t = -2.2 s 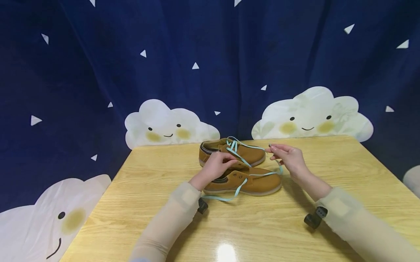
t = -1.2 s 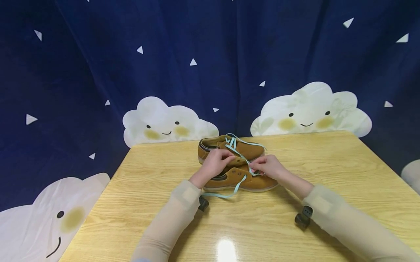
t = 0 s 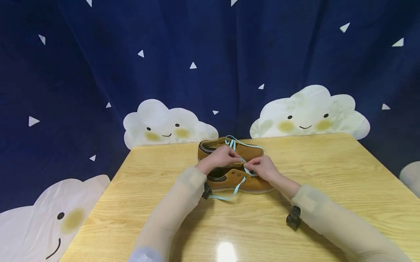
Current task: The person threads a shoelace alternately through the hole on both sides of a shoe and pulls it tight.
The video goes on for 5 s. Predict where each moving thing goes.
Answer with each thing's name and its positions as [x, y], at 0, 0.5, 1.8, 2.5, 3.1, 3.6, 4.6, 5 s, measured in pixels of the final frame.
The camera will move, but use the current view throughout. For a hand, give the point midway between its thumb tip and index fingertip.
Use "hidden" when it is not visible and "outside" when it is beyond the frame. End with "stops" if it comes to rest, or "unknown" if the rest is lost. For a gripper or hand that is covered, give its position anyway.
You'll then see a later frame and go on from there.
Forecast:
light blue shoelace: [247, 172] [246, 173] [243, 163] [243, 164] [244, 165] [244, 165] [243, 169] [243, 169]
left hand: [242, 161] [244, 162] [203, 126] [181, 119] [180, 114] [191, 110] [217, 138] [230, 152]
right hand: [247, 166] [248, 166] [247, 163] [247, 163] [247, 163] [247, 165] [246, 176] [244, 176]

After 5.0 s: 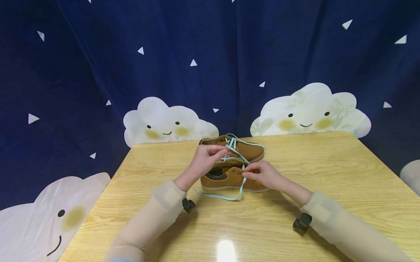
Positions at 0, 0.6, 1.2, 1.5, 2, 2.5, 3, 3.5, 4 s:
left hand: [230, 151] [239, 163] [242, 169] [241, 173] [241, 173] [239, 174] [241, 175] [237, 166] [237, 169]
right hand: [245, 175] [245, 174] [245, 174] [245, 174] [250, 172] [243, 171] [243, 172] [247, 168] [247, 166]

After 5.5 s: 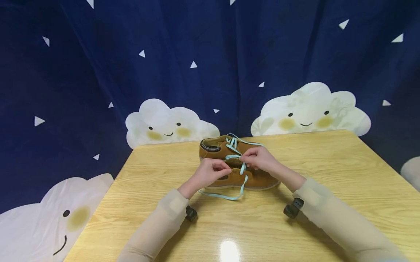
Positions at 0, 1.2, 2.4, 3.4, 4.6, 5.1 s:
left hand: [233, 171] [238, 169] [217, 164] [193, 158] [183, 171] [193, 170]
right hand: [242, 161] [250, 168] stops

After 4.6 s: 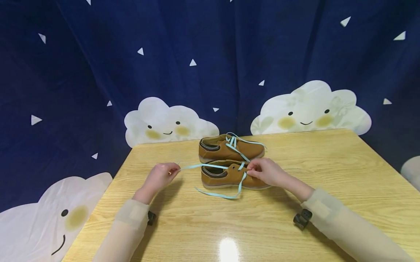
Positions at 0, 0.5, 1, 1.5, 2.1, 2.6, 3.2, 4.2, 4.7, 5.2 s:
light blue shoelace: [241, 167] [242, 168] [242, 168] [241, 170] [248, 165] [251, 166] [253, 166] [248, 174] stops
left hand: [182, 171] [192, 170] [225, 157] [232, 160] stops
right hand: [250, 173] [250, 170] [245, 179] [245, 178] [248, 164] [275, 133] [292, 116] [248, 149] [245, 155] [242, 159]

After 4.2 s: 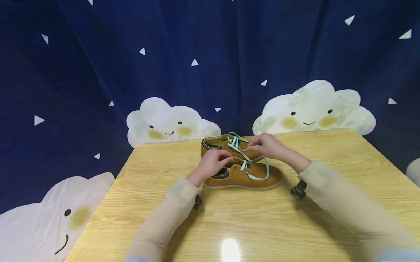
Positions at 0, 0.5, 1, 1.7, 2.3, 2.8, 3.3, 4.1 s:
right hand: [250, 149] [247, 155] [244, 159] stops

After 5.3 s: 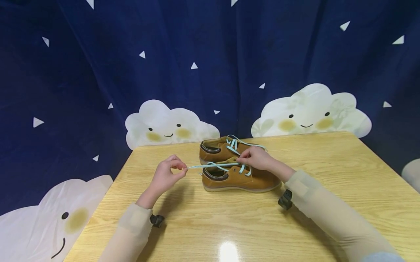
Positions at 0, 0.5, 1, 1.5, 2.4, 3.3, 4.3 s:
left hand: [188, 170] [184, 160] [190, 147] [198, 143] [192, 145] [226, 163] [233, 169]

